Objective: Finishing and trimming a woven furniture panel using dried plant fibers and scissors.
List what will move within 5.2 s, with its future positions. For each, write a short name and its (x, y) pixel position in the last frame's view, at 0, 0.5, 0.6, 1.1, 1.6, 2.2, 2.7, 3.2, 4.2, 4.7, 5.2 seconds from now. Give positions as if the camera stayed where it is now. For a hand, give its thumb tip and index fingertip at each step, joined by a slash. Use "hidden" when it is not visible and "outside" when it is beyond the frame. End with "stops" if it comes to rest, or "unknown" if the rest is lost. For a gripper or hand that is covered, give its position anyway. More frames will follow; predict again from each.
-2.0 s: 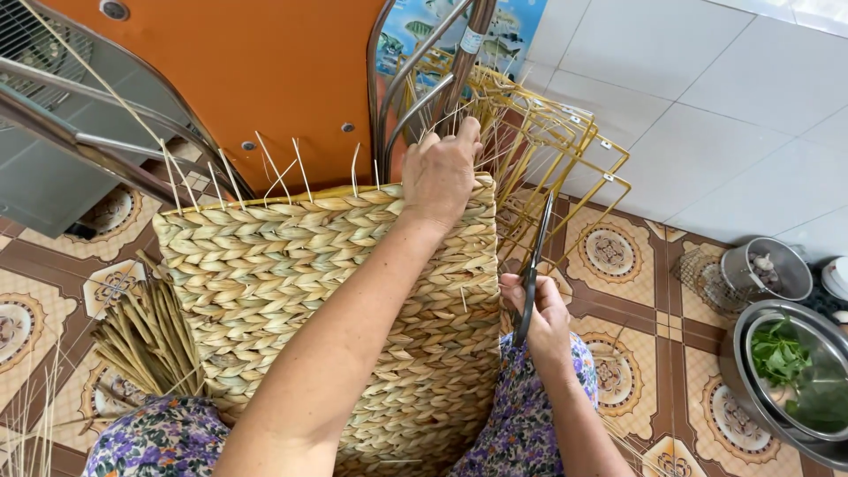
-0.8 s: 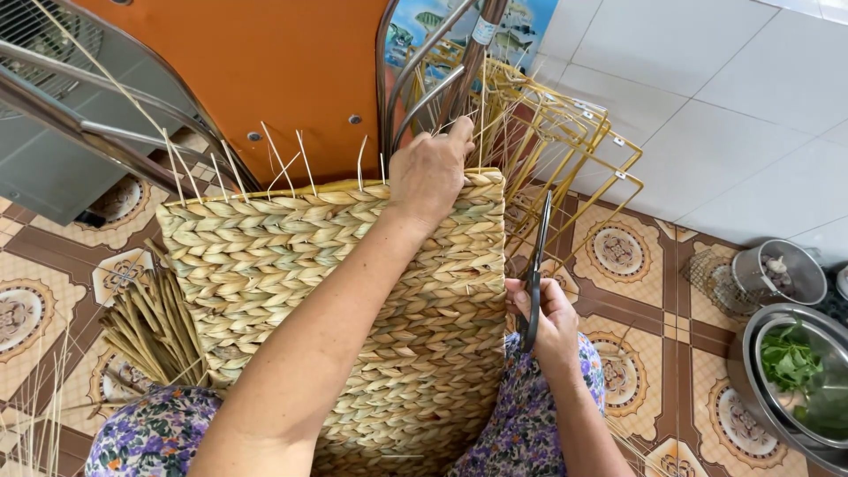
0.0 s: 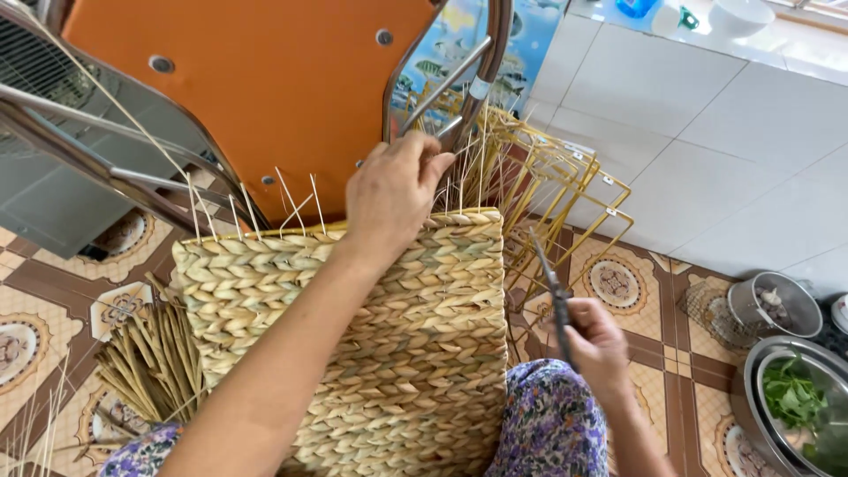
black-handled scissors: (555, 291) (556, 222) (562, 217) (550, 211) (550, 215) (514, 208) (509, 213) (496, 209) (473, 208) (465, 210) (462, 213)
left hand: (452, 156)/(434, 156) (507, 179)/(466, 194) (499, 182)/(486, 185) (503, 177)/(496, 180) (486, 165)/(484, 167) (462, 192)/(437, 198) (455, 184)/(448, 181) (446, 175)/(436, 176) (394, 193)/(359, 190) (401, 189)/(391, 192) (398, 191)/(390, 199)
right hand: (562, 323)/(559, 314) (567, 255)/(583, 238) (571, 252)/(584, 231) (560, 247)/(584, 231) (565, 250)/(598, 228) (525, 250)/(555, 219) (523, 238)/(560, 228) (504, 249)/(539, 228) (490, 250)/(522, 221) (477, 247)/(510, 226) (477, 248)/(521, 230)

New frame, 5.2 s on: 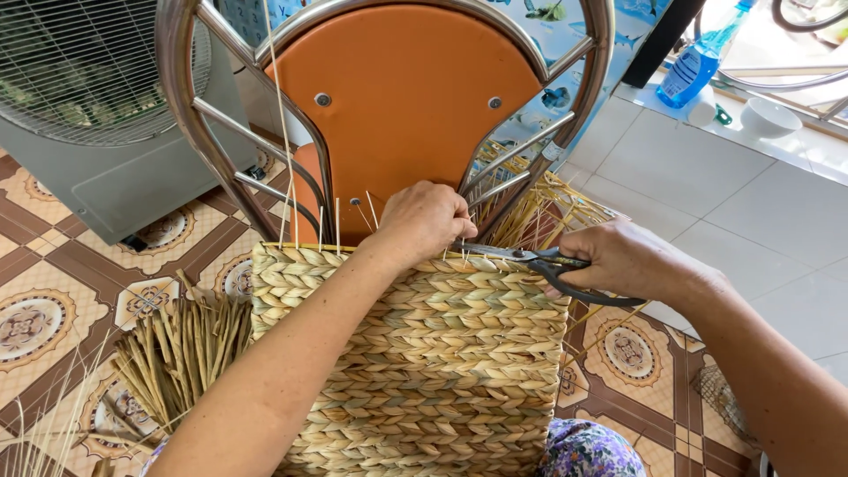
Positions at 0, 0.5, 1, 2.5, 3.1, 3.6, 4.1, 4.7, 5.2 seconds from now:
black-handled scissors: (530, 257) (546, 256) (506, 259) (461, 251) (457, 254) (432, 242) (410, 241) (399, 240) (375, 236)
left hand: (477, 230)/(466, 236) (468, 228)/(455, 229) (473, 230)/(463, 234) (413, 224)/(399, 224) (409, 203)/(398, 211) (322, 224)/(286, 214) (357, 208)/(355, 207) (324, 211)/(319, 205) (323, 204)/(321, 197)
right hand: (543, 291)/(584, 280) (556, 292)/(593, 282) (517, 298)/(562, 284) (466, 299)/(463, 239) (461, 293)/(458, 248) (433, 290)/(444, 239) (408, 284)/(421, 238) (395, 290)/(412, 235) (373, 286)/(384, 232)

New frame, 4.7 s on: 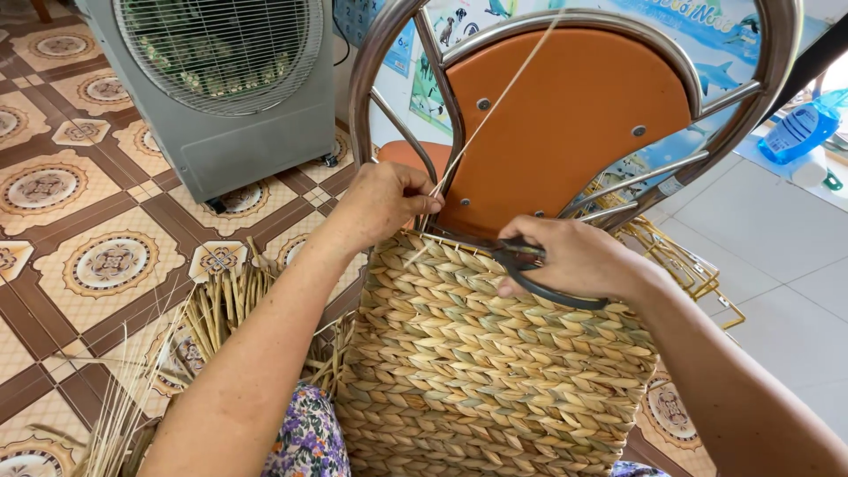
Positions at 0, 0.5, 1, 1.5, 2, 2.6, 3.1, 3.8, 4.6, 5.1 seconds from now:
woven fiber panel: (488, 394) (488, 394) (488, 394) (490, 418) (489, 426) (482, 408) (485, 408) (491, 404) (485, 402) (466, 393)
black-handled scissors: (501, 250) (480, 242) (526, 243) (708, 385) (689, 409) (504, 302) (508, 295) (495, 301) (635, 390) (702, 396)
left hand: (437, 210)/(432, 203) (438, 203)/(436, 197) (410, 197)/(387, 192) (394, 238)/(410, 240) (398, 248)/(395, 224) (423, 259)/(420, 233) (430, 245)/(432, 238) (434, 246)/(430, 241) (381, 244)/(365, 186) (650, 297)/(648, 290)
right hand: (493, 296)/(510, 248) (474, 288)/(486, 240) (509, 275)/(531, 240) (661, 373)/(703, 375) (655, 390)/(705, 357) (490, 351)/(509, 291) (494, 339)/(509, 282) (512, 344)/(504, 281) (611, 433)/(629, 373) (681, 432)/(706, 385)

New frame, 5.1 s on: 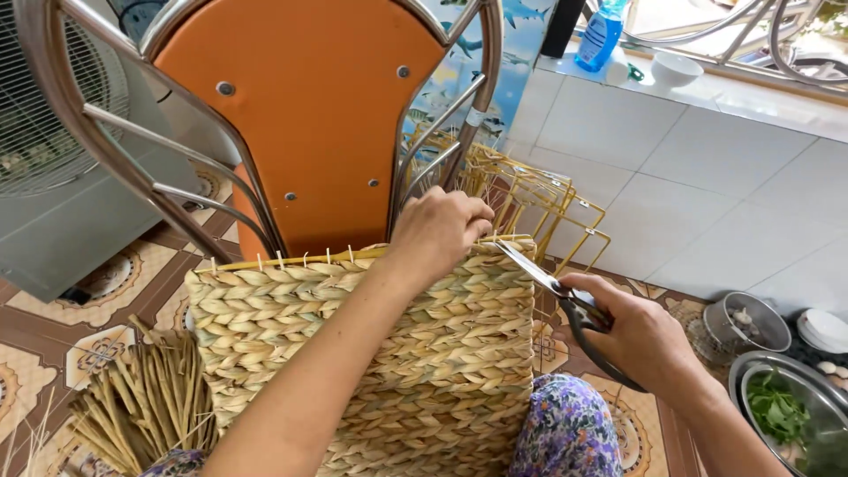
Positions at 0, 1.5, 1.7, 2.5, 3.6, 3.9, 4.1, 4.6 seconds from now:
woven fiber panel: (378, 378) (406, 372) (409, 368) (403, 360) (400, 363) (401, 370) (401, 373) (394, 373)
black-handled scissors: (563, 293) (360, 347) (299, 343) (285, 316) (338, 306) (343, 328) (356, 352) (432, 323)
left hand: (488, 224)/(486, 219) (229, 265)/(237, 252) (232, 269)/(239, 257) (240, 262)/(251, 264) (317, 241)/(331, 237) (333, 240)/(333, 230) (359, 236)/(364, 227) (415, 256)/(409, 248)
right hand: (556, 331)/(565, 282) (368, 358)/(367, 308) (330, 358)/(300, 317) (308, 345)/(299, 287) (347, 348)/(350, 282) (361, 351)/(352, 297) (375, 368)/(368, 318) (437, 338)/(440, 298)

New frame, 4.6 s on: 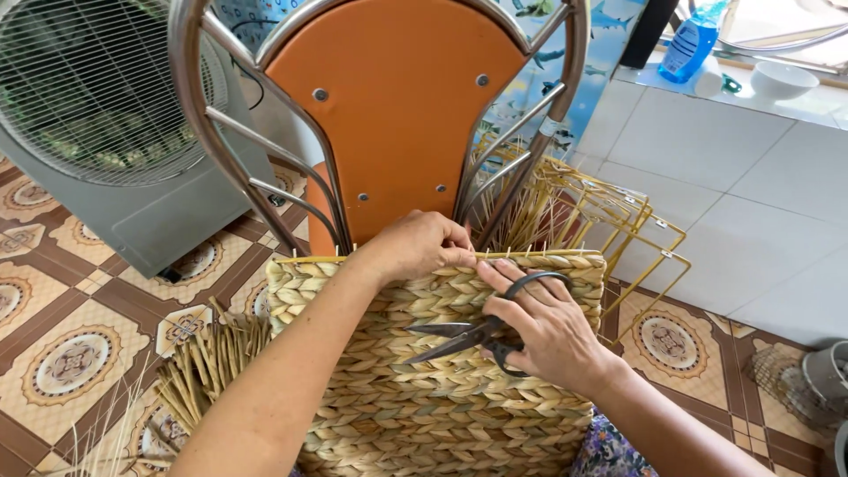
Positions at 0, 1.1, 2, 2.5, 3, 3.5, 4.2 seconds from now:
black-handled scissors: (484, 331) (570, 326) (586, 322) (556, 302) (691, 313) (648, 303) (659, 304)
left hand: (471, 263)/(465, 254) (496, 271)/(516, 221) (548, 256)/(533, 257) (538, 258)/(543, 251) (581, 270)/(580, 242) (510, 280)/(503, 265) (356, 287)/(361, 268)
right hand: (488, 347)/(494, 307) (561, 343)/(579, 297) (597, 336)/(589, 297) (579, 323)/(568, 275) (628, 305)/(668, 293) (600, 310)/(621, 293) (611, 309)/(628, 297)

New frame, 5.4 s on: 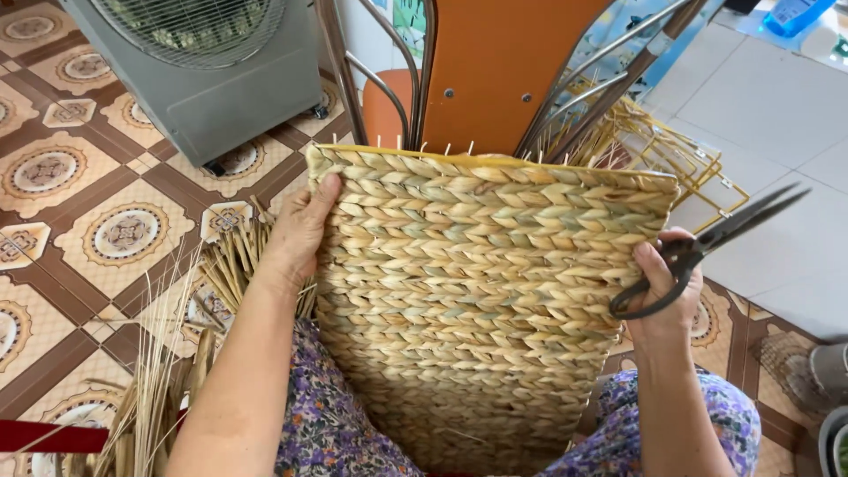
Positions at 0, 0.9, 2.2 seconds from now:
woven fiber panel: (470, 305) (428, 306) (447, 353)
black-handled scissors: (700, 245) (587, 338) hidden
left hand: (338, 184)/(357, 196) (433, 207)/(419, 203) (330, 306)/(333, 288)
right hand: (643, 248)/(669, 236) (576, 303)/(569, 300) (688, 271)/(725, 285)

